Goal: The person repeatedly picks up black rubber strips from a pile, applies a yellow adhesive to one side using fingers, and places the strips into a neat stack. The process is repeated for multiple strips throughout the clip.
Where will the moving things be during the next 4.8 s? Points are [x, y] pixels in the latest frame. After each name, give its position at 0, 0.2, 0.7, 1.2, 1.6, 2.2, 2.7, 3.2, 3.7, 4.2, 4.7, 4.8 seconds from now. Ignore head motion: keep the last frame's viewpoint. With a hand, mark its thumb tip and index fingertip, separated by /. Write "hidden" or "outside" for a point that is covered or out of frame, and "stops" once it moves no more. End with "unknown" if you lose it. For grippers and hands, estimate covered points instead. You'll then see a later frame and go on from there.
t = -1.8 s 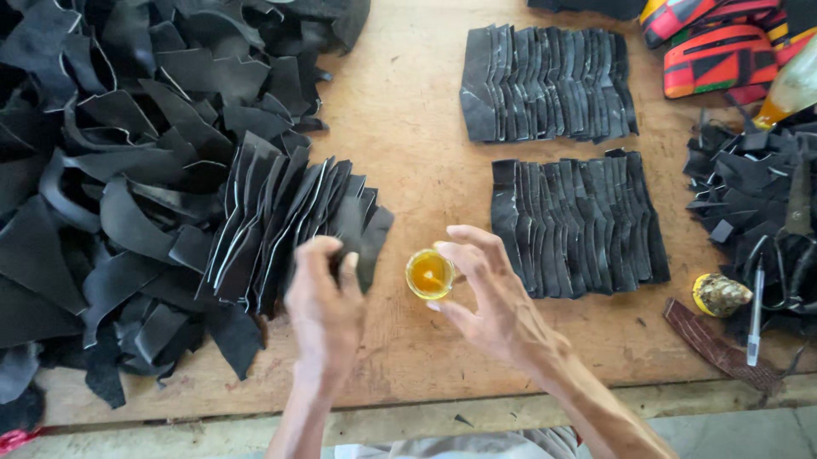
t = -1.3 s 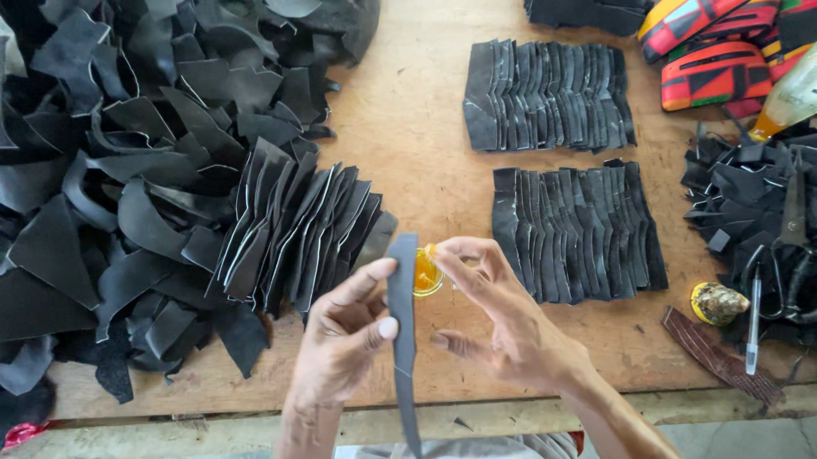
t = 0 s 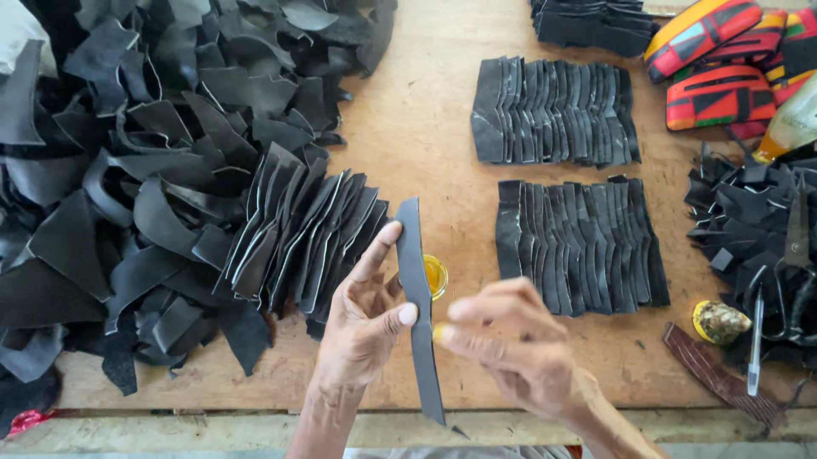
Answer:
black rubber strip: [419, 306] [418, 299] [420, 316] [430, 332] [417, 295] [407, 268] [398, 255] [391, 265] [378, 265] [374, 255] [381, 254] [386, 256]
left hand: [417, 317]/[398, 230] [416, 312]/[395, 221] [420, 319]/[404, 231] [426, 348]/[421, 250] [412, 301]/[410, 252] [415, 309]/[396, 229] [405, 296]/[380, 225] [398, 302]/[375, 228] [386, 299]/[363, 234] [387, 289]/[359, 222] [391, 287]/[363, 220] [394, 289]/[367, 221]
right hand: [461, 340]/[436, 326] [452, 354]/[426, 337] [463, 320]/[436, 294] [475, 264]/[462, 213] [445, 340]/[427, 291] [466, 335]/[436, 328] [449, 355]/[421, 312] [459, 297]/[434, 253] [459, 321]/[439, 283] [426, 403]/[402, 326] [439, 395]/[427, 340] [439, 391]/[419, 340]

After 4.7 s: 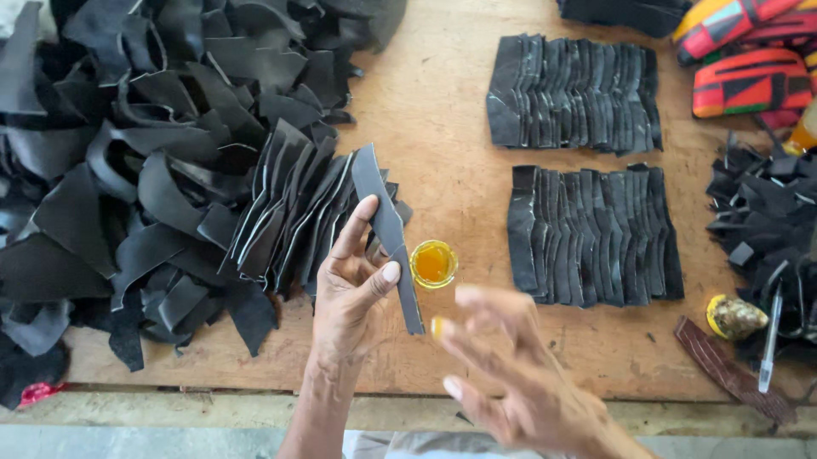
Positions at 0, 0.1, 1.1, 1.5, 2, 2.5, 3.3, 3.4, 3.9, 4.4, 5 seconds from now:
black rubber strip: [392, 237] [398, 239] [485, 274] [526, 225] [519, 233] [521, 225] stops
small jar of yellow adhesive: [433, 264] [433, 264] [433, 264] [433, 264] [433, 264] [431, 281] [722, 349] [728, 353] [701, 355] [657, 369] [560, 346]
glue-crusted yellow lid: [734, 316] [734, 316] [734, 316] [734, 316] [734, 316] [734, 316] [738, 329] [726, 339] [673, 342] [685, 353] [574, 330]
left hand: [401, 271]/[373, 201] [404, 274]/[378, 202] [423, 285]/[445, 266] [496, 217]/[488, 222] [484, 227]/[478, 228] [414, 324]/[404, 262] [692, 377]/[681, 351] [691, 378]/[686, 344] [683, 378]/[664, 358] [631, 404]/[652, 340] [568, 364]/[578, 308]
right hand: [447, 382]/[437, 327] [447, 377]/[429, 326] [517, 320]/[550, 256] [512, 323]/[564, 281] [493, 331]/[552, 281] [469, 347]/[521, 278] [733, 335]/[814, 309] [746, 350]/[801, 302] [691, 369]/[715, 280] [682, 340]/[677, 259] [554, 307]/[578, 258]

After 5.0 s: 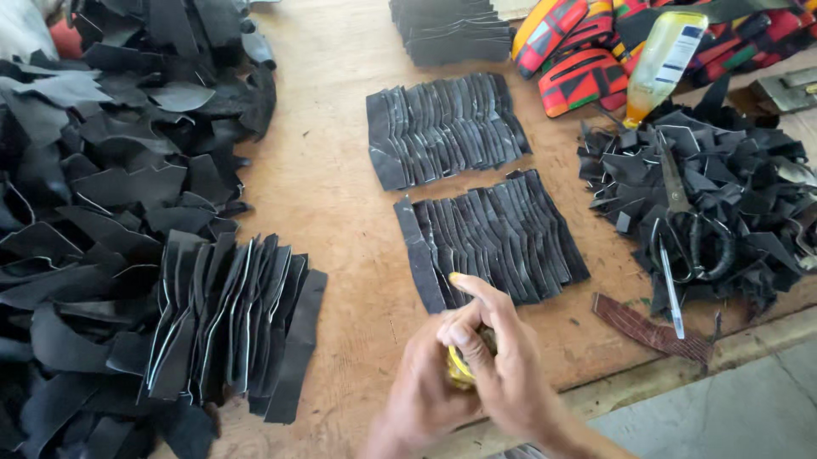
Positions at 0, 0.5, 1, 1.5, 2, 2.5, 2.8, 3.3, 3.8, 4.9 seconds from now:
small jar of yellow adhesive: [465, 363] [451, 355] [454, 330] [434, 376] [424, 358] [431, 370] [425, 349] [428, 362] [414, 402] [425, 418]
glue-crusted yellow lid: [477, 343] [457, 333] [462, 308] [438, 351] [424, 336] [427, 341] [421, 321] [439, 338] [434, 396] [447, 418]
left hand: [492, 373]/[484, 319] [470, 388]/[464, 347] [475, 352]/[455, 311] [452, 381]/[434, 332] [459, 365]/[436, 313] [466, 384]/[448, 338] [460, 364]/[446, 320] [448, 392]/[445, 343] [427, 447]/[451, 390] [445, 457]/[460, 401]
right hand: [453, 328]/[460, 278] [441, 311]/[439, 250] [453, 275]/[462, 229] [447, 405]/[412, 320] [441, 413]/[435, 313] [450, 358]/[439, 310] [452, 337]/[437, 310] [489, 347]/[462, 346] [480, 398]/[468, 394] outside/[473, 406]

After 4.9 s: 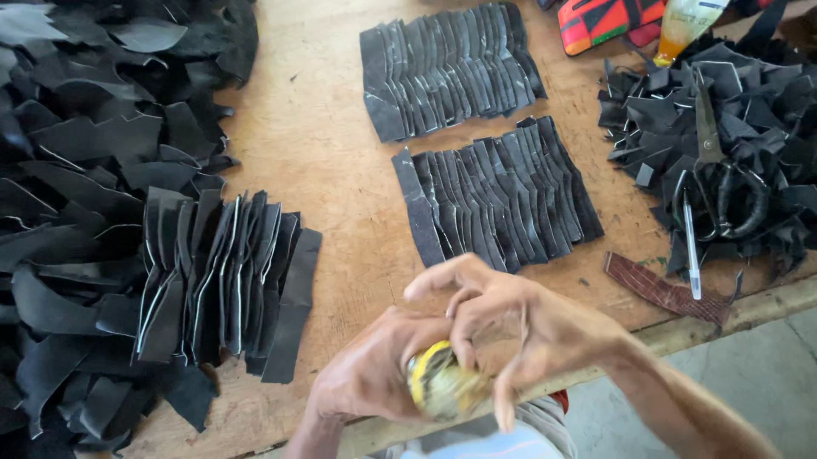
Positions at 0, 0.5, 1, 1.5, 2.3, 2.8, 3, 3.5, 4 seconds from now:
small jar of yellow adhesive: [425, 379] [420, 323] [422, 333] [436, 362] [615, 245] [642, 217] [642, 206] stops
glue-crusted yellow lid: [447, 381] [431, 297] [421, 320] [443, 349] [634, 224] [657, 203] [672, 193] stops
left hand: [446, 417]/[462, 362] [452, 340]/[440, 299] [456, 357]/[444, 303] [456, 401]/[452, 302] [638, 277]/[625, 212] [642, 252]/[640, 152] [594, 238]/[599, 178] [572, 408]/[607, 387] [459, 336]/[466, 321]
right hand: [510, 430]/[474, 370] [469, 335]/[426, 312] [456, 358]/[454, 333] [458, 389]/[452, 309] [650, 294]/[699, 281] [663, 302]/[640, 309] [675, 315]/[634, 339] [530, 313]/[518, 310] [512, 327]/[499, 323]

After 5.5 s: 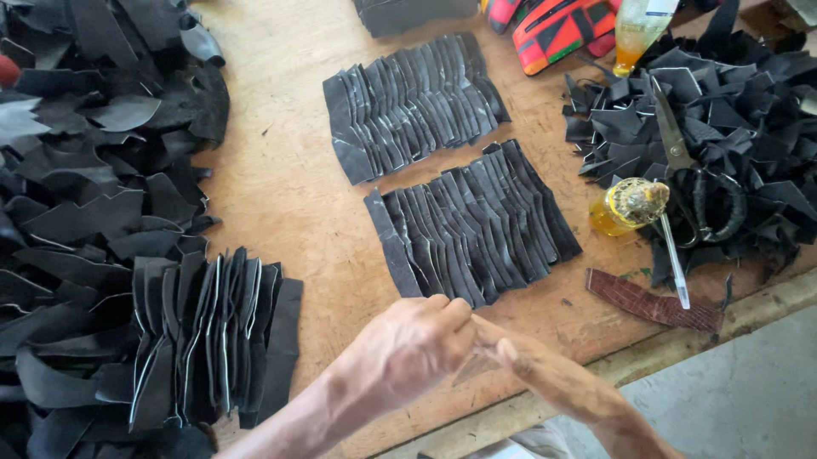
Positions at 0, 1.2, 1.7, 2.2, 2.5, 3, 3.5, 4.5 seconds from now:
black rubber strip: hidden hidden hidden hidden hidden hidden [499, 73] [486, 106]
left hand: [472, 342]/[456, 339] [481, 316]/[490, 295] [487, 337]/[490, 320] [510, 313]/[504, 300] [475, 275]/[471, 273] [499, 280]/[493, 274] [514, 348]/[501, 357] [512, 132]/[503, 77]
right hand: [505, 346]/[462, 316] [574, 268]/[465, 258] [539, 292]/[474, 263] [573, 284]/[469, 266] [581, 285]/[478, 264] [552, 286]/[464, 271] [596, 257]/[541, 194] [495, 78]/[504, 54]

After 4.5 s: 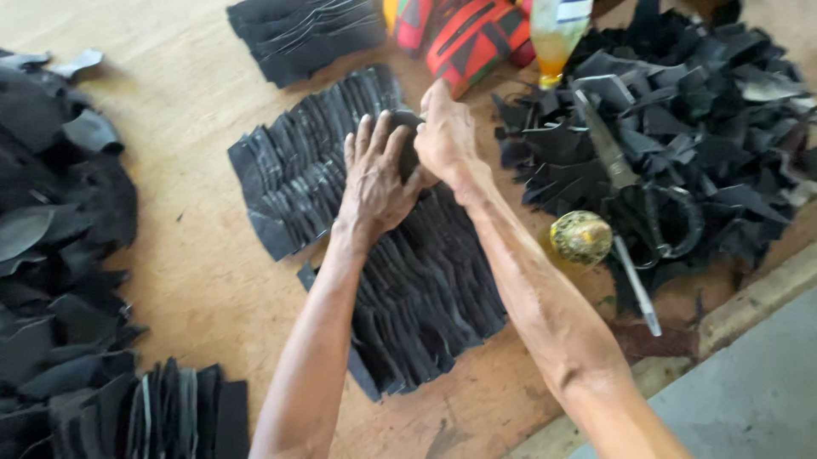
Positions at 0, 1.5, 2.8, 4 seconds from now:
black rubber strip: [408, 134] [493, 240] [412, 226] outside
black rubber strip: hidden [513, 255] [489, 315] [510, 323]
left hand: [439, 160]/[417, 101] [496, 246]/[485, 235] [400, 209]/[428, 198] [440, 433]/[441, 426]
right hand: [410, 104]/[412, 77] [536, 277]/[535, 241] [545, 382]/[561, 368] [506, 326]/[497, 318]

